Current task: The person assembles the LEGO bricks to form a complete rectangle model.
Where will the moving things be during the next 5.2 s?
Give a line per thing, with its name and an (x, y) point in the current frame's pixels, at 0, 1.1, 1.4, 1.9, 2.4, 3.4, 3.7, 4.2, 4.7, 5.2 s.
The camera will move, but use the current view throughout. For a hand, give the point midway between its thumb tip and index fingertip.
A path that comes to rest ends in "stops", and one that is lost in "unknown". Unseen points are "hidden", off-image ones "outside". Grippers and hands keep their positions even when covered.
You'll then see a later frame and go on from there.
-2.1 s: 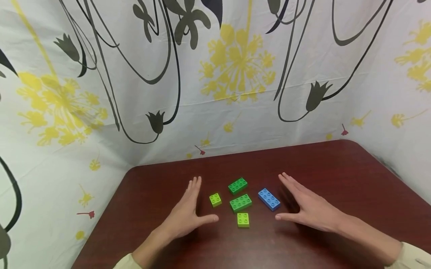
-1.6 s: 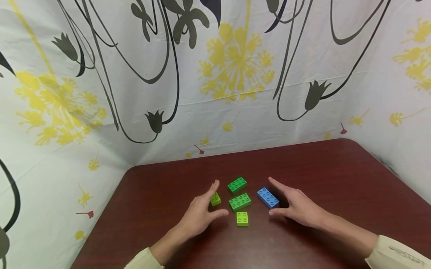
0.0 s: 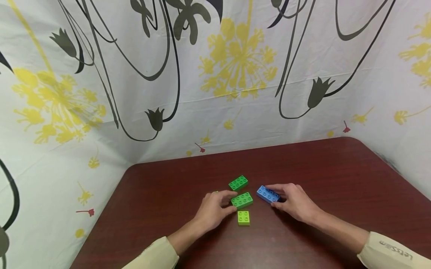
light green 2x4 brick: (242, 200) (237, 212) (238, 223) (240, 233) (239, 229) (238, 226) stops
blue 2x4 brick: (268, 195) (266, 203) (267, 214) (264, 225) stops
left hand: (241, 201) (236, 211) (237, 223) (239, 232) (238, 228) (237, 224) stops
right hand: (272, 196) (272, 203) (272, 213) (269, 224) (266, 225) (266, 223) (265, 223) (265, 223) (265, 222) (261, 207)

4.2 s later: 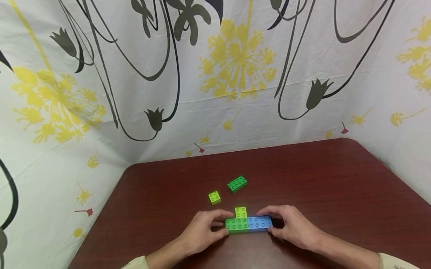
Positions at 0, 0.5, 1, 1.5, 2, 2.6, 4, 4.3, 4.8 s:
dark green 2x4 brick: (237, 184) (237, 184) (237, 184) (237, 184) (237, 184) (237, 184) (242, 197) (246, 206) (249, 219)
right hand: (264, 223) (264, 222) (260, 207) (251, 186) (244, 181) (244, 180) (252, 197) (257, 206) (259, 218)

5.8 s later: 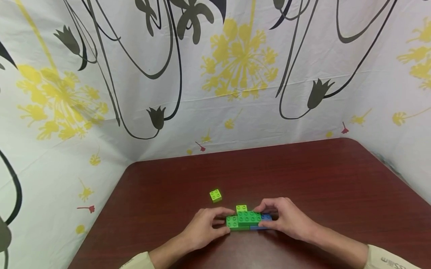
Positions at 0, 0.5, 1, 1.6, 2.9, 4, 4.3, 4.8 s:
left hand: (238, 222) (238, 222) (240, 218) (248, 217) stops

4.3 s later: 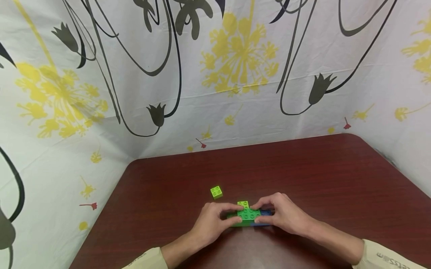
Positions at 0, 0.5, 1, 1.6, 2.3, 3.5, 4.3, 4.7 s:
lime 2x2 brick: (243, 204) (243, 204) (243, 204) (243, 204) (242, 204) (250, 200) (262, 199) (266, 202)
right hand: (255, 216) (255, 216) (253, 200) (246, 201) (245, 205) (254, 199) (267, 199) (270, 202)

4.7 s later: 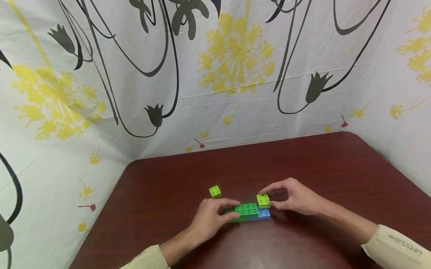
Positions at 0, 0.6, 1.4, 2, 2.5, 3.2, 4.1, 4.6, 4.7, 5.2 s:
right hand: (268, 201) (267, 206) (267, 207) (267, 208) (267, 209) (265, 207) (259, 207) stops

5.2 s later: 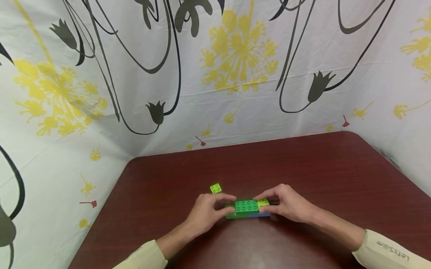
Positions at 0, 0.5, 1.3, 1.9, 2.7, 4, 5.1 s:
lime 2x2 brick: (215, 189) (215, 189) (215, 189) (216, 189) (219, 192) (230, 207) (230, 207)
left hand: (240, 205) (224, 195) (218, 188) (219, 189) (222, 192) (234, 208) (234, 208)

